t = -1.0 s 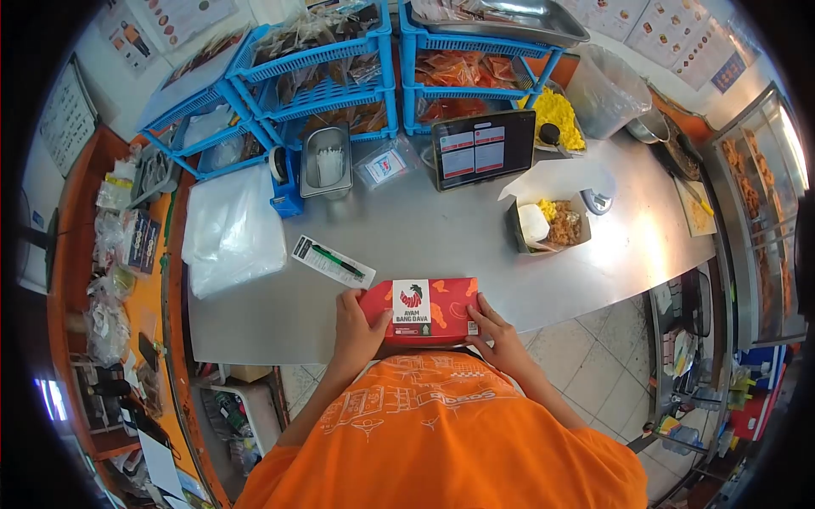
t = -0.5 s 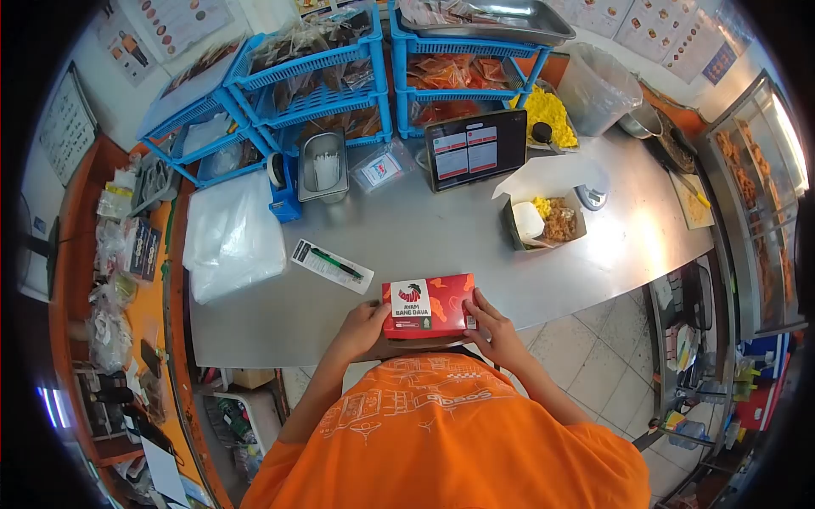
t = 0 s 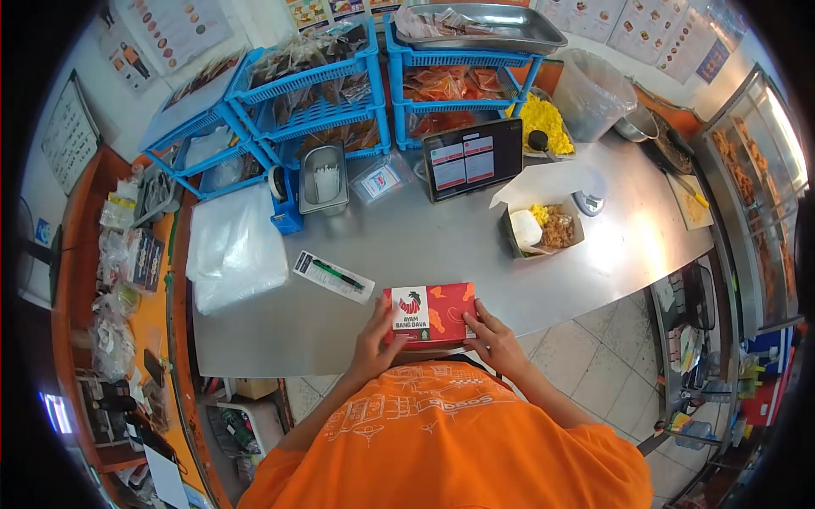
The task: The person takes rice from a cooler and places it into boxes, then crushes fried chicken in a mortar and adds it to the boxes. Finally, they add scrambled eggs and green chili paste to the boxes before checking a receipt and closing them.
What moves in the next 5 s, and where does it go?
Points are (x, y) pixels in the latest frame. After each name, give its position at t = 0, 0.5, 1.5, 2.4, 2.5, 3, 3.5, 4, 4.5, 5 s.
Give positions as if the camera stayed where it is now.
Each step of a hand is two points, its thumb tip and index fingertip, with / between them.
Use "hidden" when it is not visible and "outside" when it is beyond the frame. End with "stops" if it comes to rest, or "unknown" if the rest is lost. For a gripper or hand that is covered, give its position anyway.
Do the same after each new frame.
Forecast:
red printed takeaway box: (430, 314) (431, 309) (422, 303) (422, 292) (431, 286) (429, 286) (429, 284) (428, 283) hidden hidden
red takeaway box with rice, egg and chicken: (542, 227) (542, 227) (542, 227) (542, 227) (542, 227) (542, 227) (538, 227) (532, 256) (424, 281) (427, 281)
strip of clear tape: hidden hidden hidden (392, 225) (458, 251) (447, 315) hidden hidden hidden hidden
left hand: (398, 330)/(396, 311) (413, 341)/(408, 326) (421, 349)/(420, 341) (428, 324)/(419, 321) (436, 318)/(427, 317) (440, 314)/(439, 307) (457, 303)/(463, 274) (490, 253)/(489, 248) (377, 314)/(372, 306) (391, 324)/(387, 315)
right hand: (468, 342)/(465, 314) (464, 280)/(467, 259) (277, 228)/(288, 207) (390, 226)/(382, 217) (458, 250)/(451, 238) (449, 314)/(484, 278) (575, 208)/(578, 204) (575, 261)/(573, 266) (478, 268)/(479, 270) (480, 267)/(479, 268)

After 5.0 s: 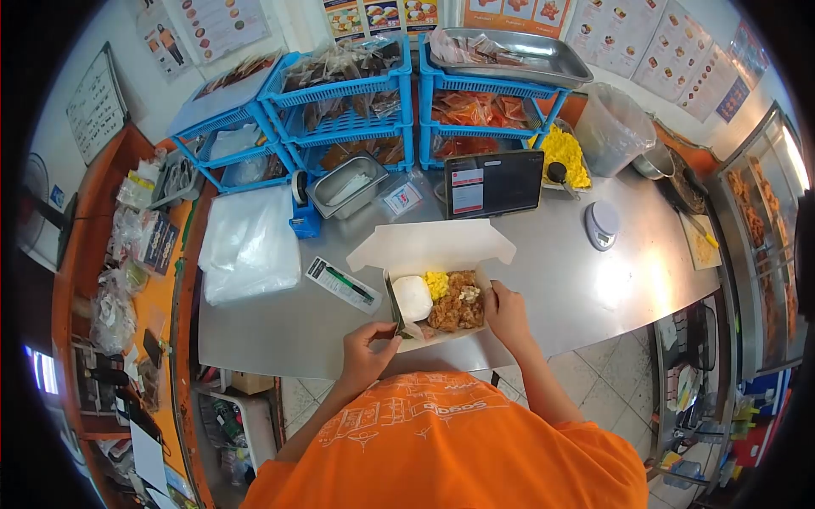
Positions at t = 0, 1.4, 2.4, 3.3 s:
left hand: (397, 337)/(394, 329) (397, 262)/(404, 248) (388, 282)/(391, 281) (397, 292)/(392, 292)
right hand: (489, 292)/(489, 292) (475, 240)/(470, 231) (417, 355)/(410, 346) (452, 303)/(455, 295)

